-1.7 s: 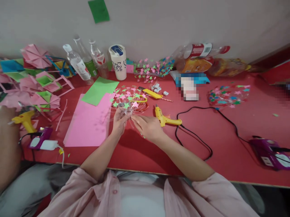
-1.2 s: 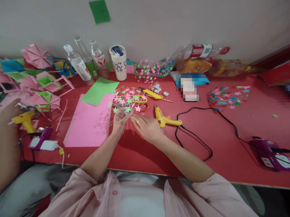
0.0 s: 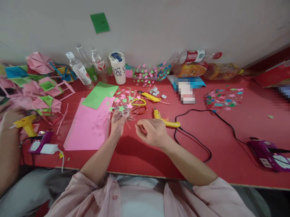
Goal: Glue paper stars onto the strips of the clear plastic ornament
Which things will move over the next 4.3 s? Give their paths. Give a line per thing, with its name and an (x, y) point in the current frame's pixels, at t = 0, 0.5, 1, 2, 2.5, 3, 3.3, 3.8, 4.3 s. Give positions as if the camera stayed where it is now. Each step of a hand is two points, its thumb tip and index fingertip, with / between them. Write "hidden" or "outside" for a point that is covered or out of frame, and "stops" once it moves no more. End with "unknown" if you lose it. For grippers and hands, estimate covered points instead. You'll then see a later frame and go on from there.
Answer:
clear plastic ornament with pink and green paper stars: (122, 107) (127, 108) (125, 107) (125, 108) stops
right hand: (138, 125)/(137, 126) (137, 122)/(132, 118) (136, 123)/(132, 118) (133, 129)/(129, 127) (133, 126)/(130, 123) (134, 125)/(130, 122) (134, 126)/(130, 123) (134, 129)/(129, 128) (134, 126)/(130, 121)

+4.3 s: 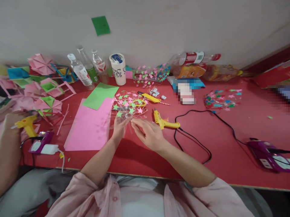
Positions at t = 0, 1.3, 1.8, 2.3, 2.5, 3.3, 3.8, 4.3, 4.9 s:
right hand: (134, 126)/(130, 121) (134, 124)/(132, 123) (137, 123)/(135, 122) (135, 124)/(133, 120) (135, 124)/(134, 123) (134, 127)/(132, 127) (135, 124)/(133, 120) (137, 127)/(133, 121) (137, 130)/(132, 128)

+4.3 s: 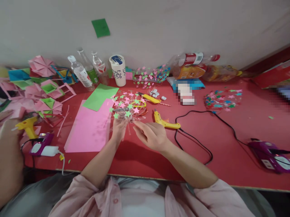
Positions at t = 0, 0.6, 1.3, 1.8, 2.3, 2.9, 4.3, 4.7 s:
right hand: (137, 128)/(134, 122) (138, 131)/(132, 129) (140, 128)/(136, 127) (135, 128)/(131, 126) (135, 129)/(131, 129) (135, 129)/(130, 124) (133, 131)/(131, 132) (137, 129)/(132, 128)

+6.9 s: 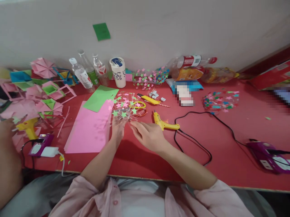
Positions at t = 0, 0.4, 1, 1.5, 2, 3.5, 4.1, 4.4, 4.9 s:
left hand: (129, 117)/(123, 115) (131, 122)/(125, 116) (130, 118)/(123, 114) (130, 119)/(123, 115) (130, 118)/(123, 113) (131, 119)/(127, 116) stops

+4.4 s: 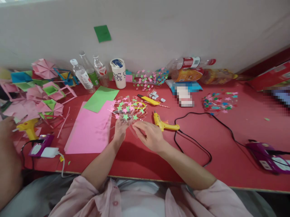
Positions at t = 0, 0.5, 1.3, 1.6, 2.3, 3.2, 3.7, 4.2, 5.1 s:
right hand: (136, 128)/(131, 125) (135, 129)/(129, 125) (136, 130)/(130, 127) (137, 131)/(131, 126) (136, 128)/(133, 124) (135, 130)/(131, 130) (135, 132)/(128, 129) (137, 129)/(131, 122) (136, 128)/(134, 127)

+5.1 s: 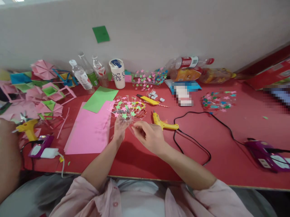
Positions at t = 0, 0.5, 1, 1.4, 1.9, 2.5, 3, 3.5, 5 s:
right hand: (135, 128)/(133, 127) (133, 127)/(130, 125) (133, 127)/(130, 126) (137, 129)/(133, 128) (136, 130)/(126, 128) (135, 127)/(131, 126) (137, 126)/(132, 124) (134, 127)/(129, 124) (136, 128)/(129, 125)

